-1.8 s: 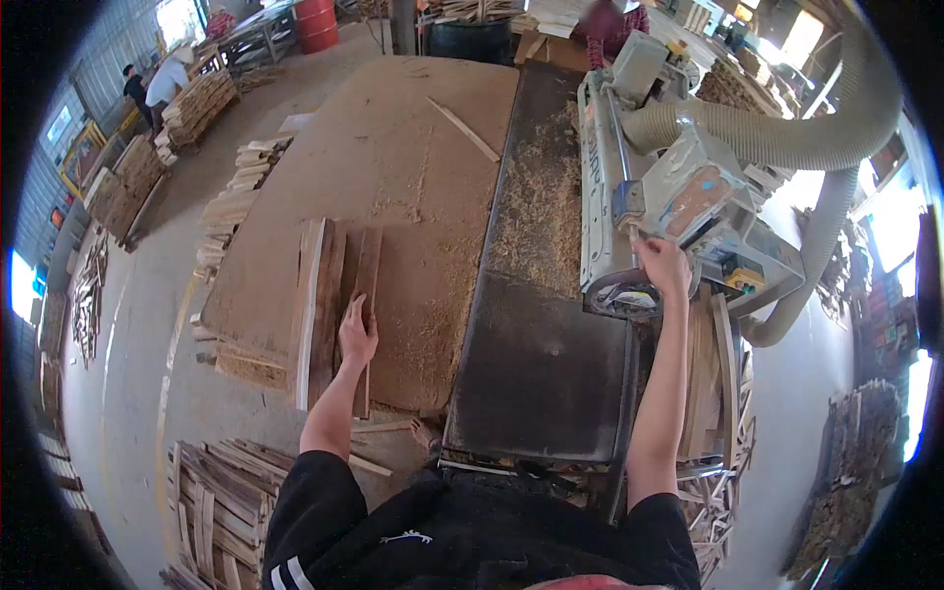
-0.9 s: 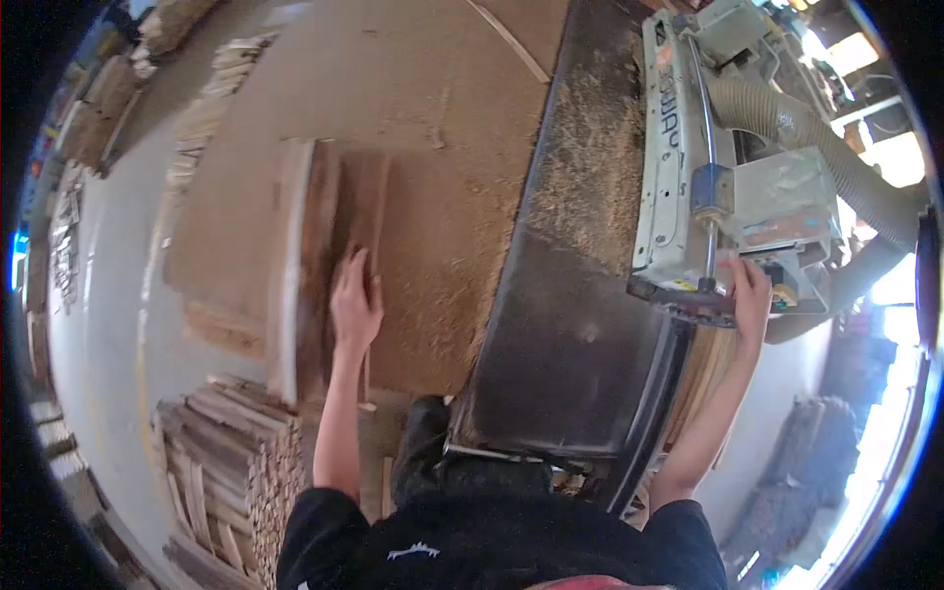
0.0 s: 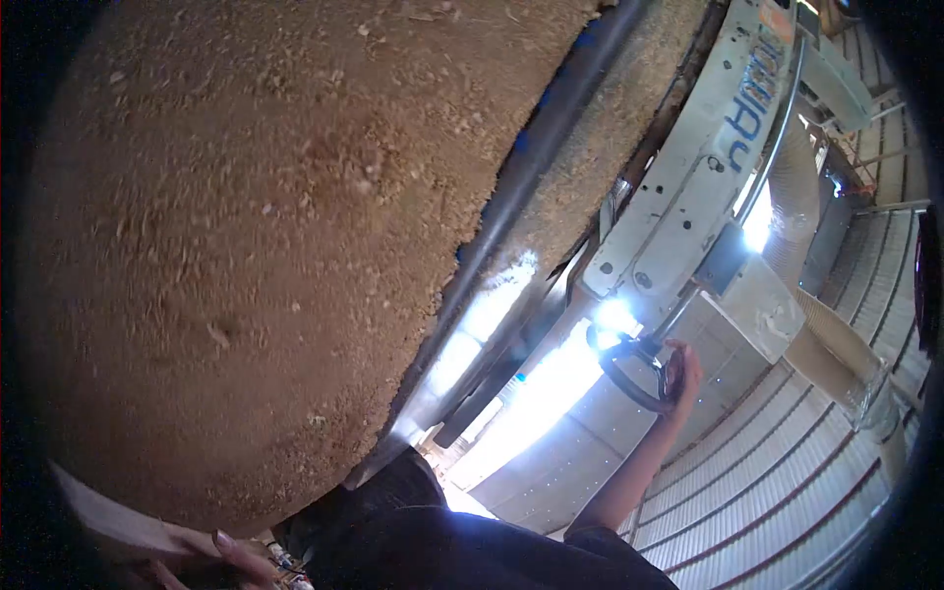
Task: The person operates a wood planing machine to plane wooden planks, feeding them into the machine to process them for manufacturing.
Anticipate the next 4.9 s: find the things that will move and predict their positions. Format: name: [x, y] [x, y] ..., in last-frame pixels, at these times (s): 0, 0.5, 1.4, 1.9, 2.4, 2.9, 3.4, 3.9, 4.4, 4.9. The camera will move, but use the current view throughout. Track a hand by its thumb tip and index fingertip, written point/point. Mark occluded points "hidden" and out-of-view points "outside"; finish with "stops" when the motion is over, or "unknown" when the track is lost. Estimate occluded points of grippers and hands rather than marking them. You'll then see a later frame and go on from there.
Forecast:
black machine handwheel: [634, 369] [634, 364] [677, 459] [641, 375] [661, 442] [657, 399] [655, 395] [656, 397] [622, 334] [673, 458]
left hand: [215, 504]/[149, 531] [195, 500]/[146, 523] [266, 583]/outside [255, 573]/outside [259, 575]/outside [256, 578]/outside [252, 571]/outside [242, 566]/outside [257, 578]/outside [239, 568]/outside
right hand: [687, 349]/[670, 343] [710, 361]/[677, 364] [678, 462]/[671, 466] [652, 379]/[660, 367] [668, 453]/[653, 451] [671, 384]/[686, 389] [661, 389]/[669, 416] [655, 401]/[671, 387] [616, 332]/[618, 347] [690, 458]/[695, 442]

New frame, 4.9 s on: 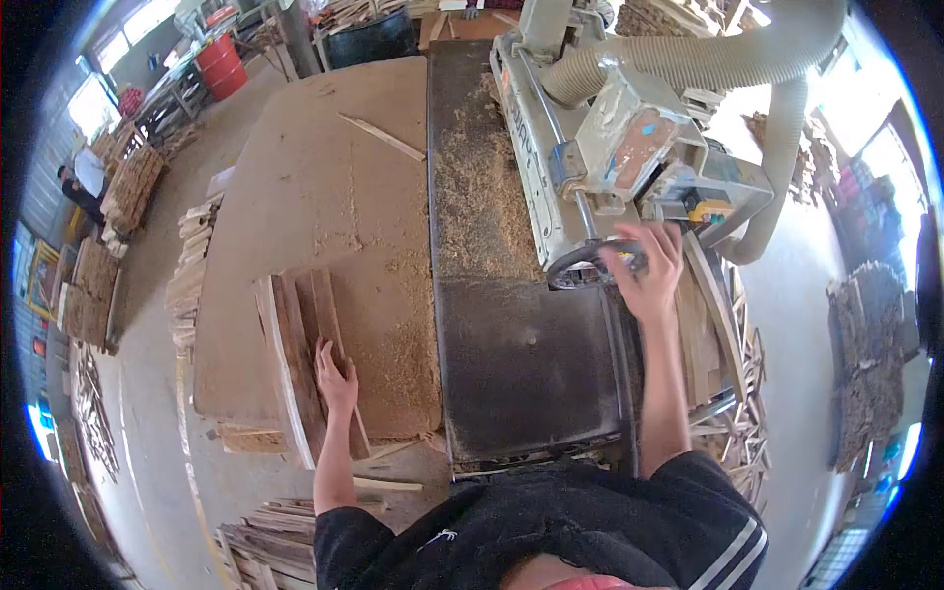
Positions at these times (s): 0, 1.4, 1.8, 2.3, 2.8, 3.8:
right hand: [624, 243]/[621, 230] [595, 252]/[601, 229] [629, 248]/[628, 241] [586, 246]/[591, 237] [588, 262]/[586, 245] [561, 269]/[543, 268]

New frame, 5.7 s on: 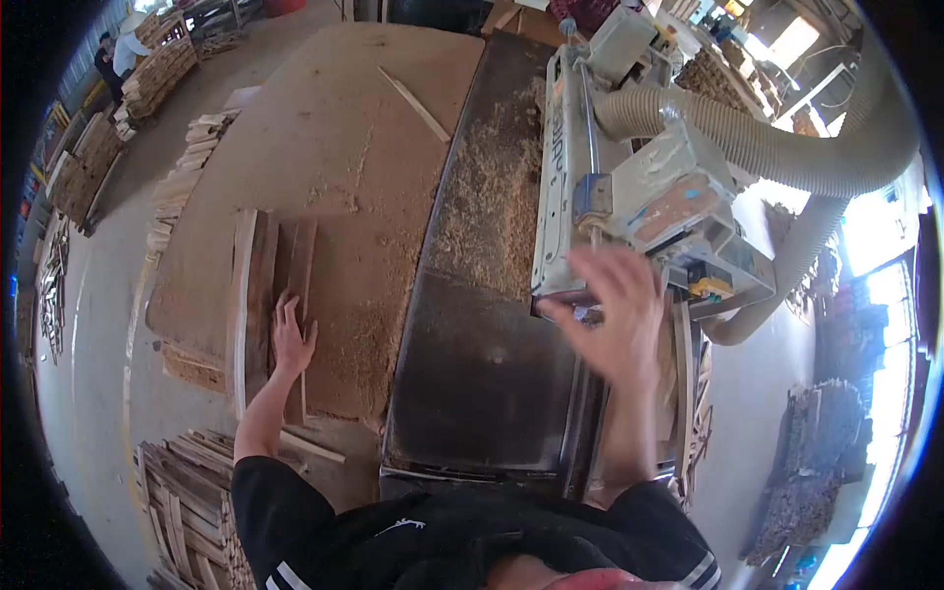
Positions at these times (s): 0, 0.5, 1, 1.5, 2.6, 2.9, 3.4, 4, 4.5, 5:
black machine handwheel: [590, 301] [588, 302] [602, 308] [593, 308] [569, 308] [572, 308] [578, 311] stops
left hand: [310, 323]/[296, 298] [308, 323]/[297, 296] [309, 325]/[290, 297] [312, 323]/[293, 296] [300, 340]/[288, 317] [314, 330]/[290, 313] [322, 335]/[295, 319] [328, 338]/[305, 323] [335, 334]/[314, 320] [343, 330]/[323, 316]
right hand: [558, 304]/[574, 271] [572, 312]/[585, 295] [621, 317]/[618, 312] [564, 294]/[554, 284] [573, 283]/[564, 273] [570, 284]/[565, 275] [575, 280]/[574, 276] stops

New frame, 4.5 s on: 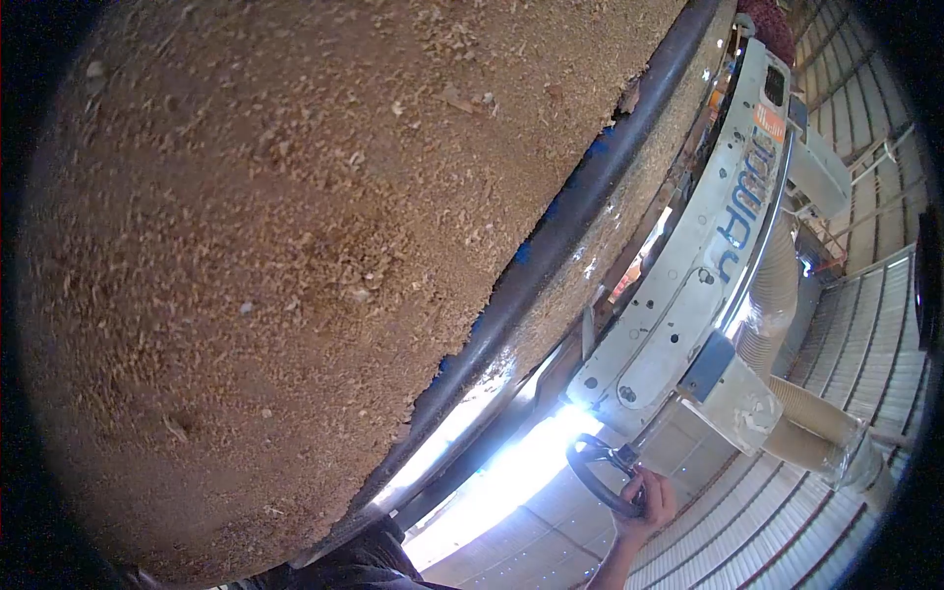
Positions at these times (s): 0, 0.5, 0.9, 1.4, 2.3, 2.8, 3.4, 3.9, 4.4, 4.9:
left hand: [156, 502]/[106, 522] [168, 488]/[114, 503] [149, 475]/[94, 480] unknown
right hand: [642, 476]/[643, 470] [642, 474]/[642, 471] [610, 490]/[617, 478] [595, 450]/[592, 483] [650, 381]/[641, 365] [618, 384]/[611, 362] [530, 389]/[547, 364] [654, 277]/[667, 244] [619, 225]/[636, 204] [640, 232]/[659, 220]

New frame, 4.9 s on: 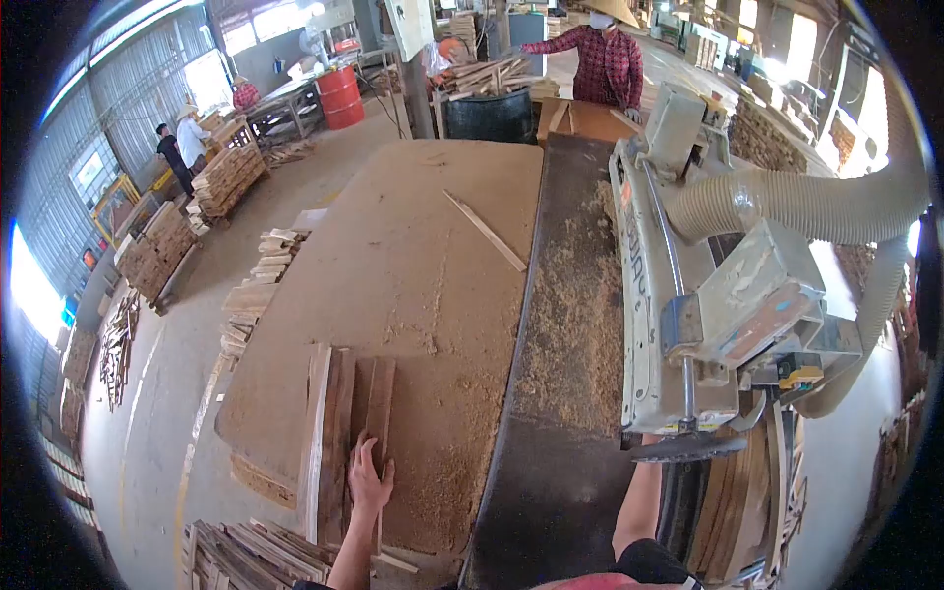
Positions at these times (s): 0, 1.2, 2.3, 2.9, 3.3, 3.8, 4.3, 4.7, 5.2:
pale wooden plank with a wavy edge: hidden hidden [633, 496] [615, 479] [534, 433] [523, 406] [494, 426] [408, 450] [409, 455]
left hand: [388, 462]/[373, 439] [387, 464]/[370, 441] [390, 461]/[373, 440] [385, 456]/[368, 435] [383, 464]/[371, 443] [391, 490]/[368, 461] [396, 469]/[370, 440] [401, 469]/[378, 439] [764, 460]/[772, 402]
right hand: [616, 332]/[629, 315] [640, 430]/[657, 414] [598, 563]/[608, 558] [573, 549]/[612, 528] [502, 527]/[534, 494] [499, 523]/[543, 482] [466, 509]/[497, 476] [422, 527]/[434, 495] [786, 462]/[803, 448]

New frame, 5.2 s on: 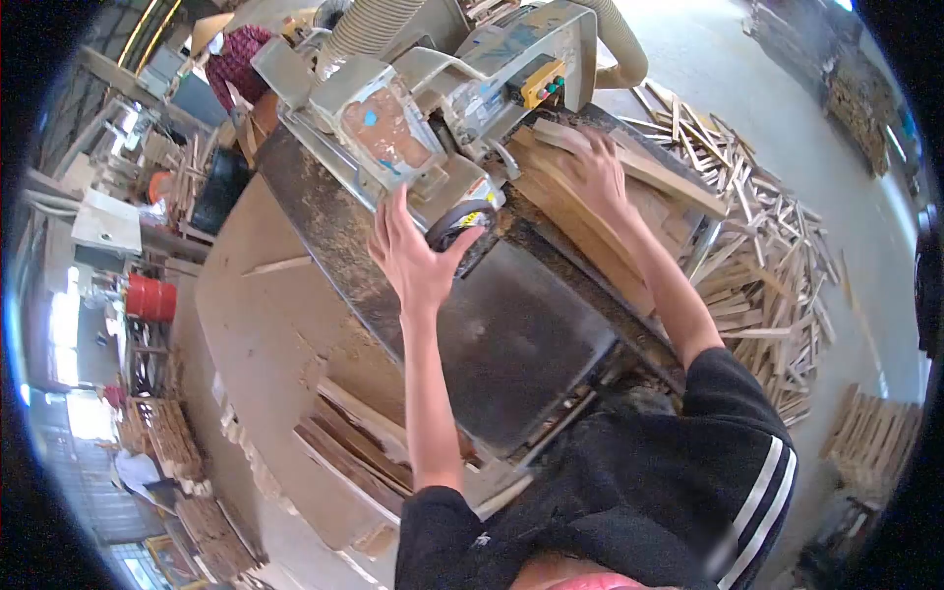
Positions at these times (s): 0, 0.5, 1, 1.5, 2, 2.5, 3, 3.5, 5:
left hand: [465, 217]/[404, 192] [446, 212]/[422, 215] [442, 232]/[425, 239] [444, 213]/[433, 231] [441, 221]/[425, 229] [440, 229]/[425, 222] [447, 226]/[433, 217] [456, 229]/[436, 231] [448, 225]/[438, 257]
right hand: [565, 162]/[566, 139] [556, 113]/[550, 86] [545, 121]/[550, 82] [551, 111]/[549, 84] [560, 118]/[549, 84] [466, 225]/[451, 212] [466, 218]/[465, 223] [486, 261]/[491, 255] [453, 238]/[452, 247]

